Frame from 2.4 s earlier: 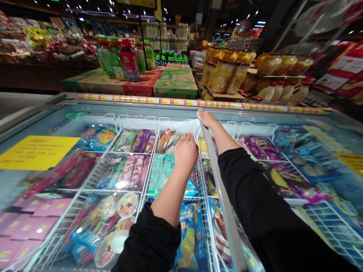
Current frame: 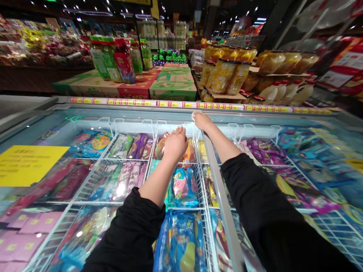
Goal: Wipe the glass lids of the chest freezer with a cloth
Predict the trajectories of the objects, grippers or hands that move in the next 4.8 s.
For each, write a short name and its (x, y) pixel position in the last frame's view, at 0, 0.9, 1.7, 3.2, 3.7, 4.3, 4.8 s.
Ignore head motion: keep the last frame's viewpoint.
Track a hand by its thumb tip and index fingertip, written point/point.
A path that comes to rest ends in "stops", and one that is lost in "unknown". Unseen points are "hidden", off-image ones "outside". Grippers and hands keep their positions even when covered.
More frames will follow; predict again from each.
small white cloth: (194, 116) (184, 115) (195, 114) (187, 115) (189, 117) (189, 118) (191, 121)
right hand: (194, 117)/(192, 116) (184, 115)/(179, 112) (195, 114)/(193, 113) (188, 115)/(183, 112) (189, 117)/(184, 114) (190, 119)/(184, 116) (192, 123)/(185, 120)

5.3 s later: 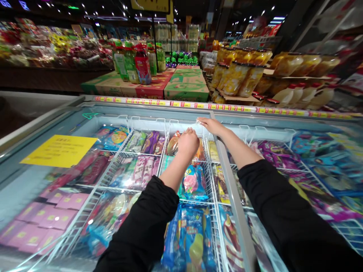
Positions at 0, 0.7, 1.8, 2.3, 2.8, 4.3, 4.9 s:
small white cloth: (199, 122) (194, 124) (194, 134) (200, 137) (200, 141) (191, 152) (192, 161)
left hand: (193, 137)/(193, 133) (190, 154)/(189, 142) (188, 154)/(187, 148) (184, 177)/(186, 162) (184, 182)/(185, 166) stops
right hand: (200, 124)/(194, 120) (194, 127)/(188, 123) (193, 137)/(187, 132) (199, 139)/(193, 133) (201, 143)/(194, 137) (193, 155)/(185, 148) (193, 166)/(185, 157)

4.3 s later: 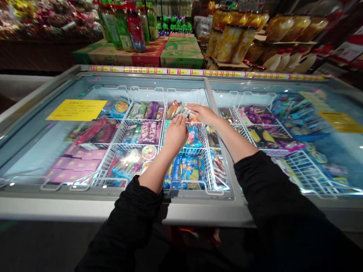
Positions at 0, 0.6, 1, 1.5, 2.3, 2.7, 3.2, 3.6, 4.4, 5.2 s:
small white cloth: (189, 110) (190, 115) (194, 113) (197, 115) (188, 129) (193, 121) (197, 127) (196, 148) (200, 141) (190, 161)
left hand: (185, 126)/(187, 116) (185, 126)/(186, 116) (184, 126)/(186, 116) (184, 126)/(184, 116) (178, 150)/(179, 137) (178, 149)/(181, 136) (178, 150)/(182, 136) (178, 151)/(180, 138) (178, 171)/(180, 155) (177, 173)/(182, 159)
right hand: (190, 112)/(183, 107) (191, 119)/(184, 113) (194, 114)/(188, 108) (199, 118)/(192, 112) (188, 132)/(180, 127) (192, 125)/(186, 118) (198, 132)/(191, 125) (196, 153)/(187, 145) (199, 147)/(191, 138) (193, 168)/(181, 158)

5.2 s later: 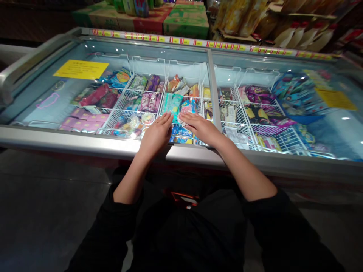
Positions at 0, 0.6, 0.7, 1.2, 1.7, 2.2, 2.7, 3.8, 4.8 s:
small white cloth: (183, 119) (185, 115) (185, 123) (180, 120) (186, 115) (188, 123) (197, 137) (184, 149) (199, 152)
left hand: (171, 126)/(176, 116) (171, 126)/(176, 116) (171, 126)/(177, 116) (170, 126)/(176, 115) (171, 126)/(176, 115) (171, 126)/(176, 115) (171, 126)/(177, 116) (172, 142)/(180, 126) (200, 159)/(205, 151)
right hand: (186, 125)/(176, 116) (186, 124)/(176, 114) (189, 131)/(178, 123) (181, 126)/(171, 116) (184, 122)/(176, 111) (188, 130)/(179, 119) (195, 143)/(188, 139) (188, 153)/(180, 136) (209, 146)/(202, 133)

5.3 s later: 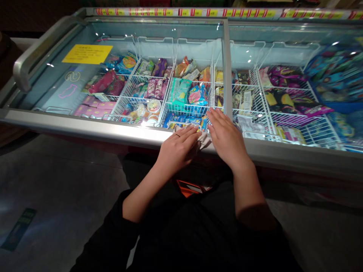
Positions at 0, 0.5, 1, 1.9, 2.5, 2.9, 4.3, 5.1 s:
small white cloth: (197, 138) (189, 128) (178, 130) (178, 118) (175, 108) (175, 115) (175, 105) (174, 94)
left hand: (196, 143)/(203, 134) (191, 135)/(200, 125) (174, 140)/(185, 129) (174, 123)/(184, 114) (175, 113)/(184, 106) (170, 125)/(185, 118) (173, 116)/(187, 106) (174, 103)/(188, 93)
right hand: (208, 126)/(202, 110) (209, 129)/(205, 111) (210, 129)/(208, 114) (193, 118)/(192, 100) (193, 119)/(193, 104) (194, 118)/(192, 104) (195, 117)/(196, 101) (193, 118)/(197, 105)

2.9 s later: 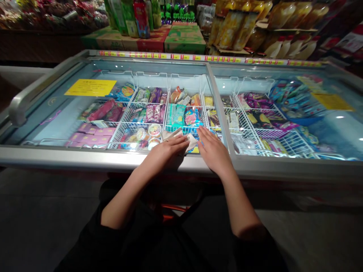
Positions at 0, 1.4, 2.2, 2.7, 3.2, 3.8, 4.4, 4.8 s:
small white cloth: (183, 140) (180, 131) (178, 121) (175, 120) (174, 114) (173, 111) (178, 107) (174, 99)
left hand: (179, 149)/(192, 143) (179, 140)/(191, 131) (179, 128)/(190, 120) (177, 127)/(189, 119) (176, 122)/(186, 112) (177, 118)/(186, 109) (185, 110)/(191, 105) (179, 103)/(186, 99)
right hand: (199, 141)/(195, 129) (200, 140)/(198, 126) (198, 142)/(199, 129) (194, 107)/(194, 98) (194, 106)/(196, 97) stops

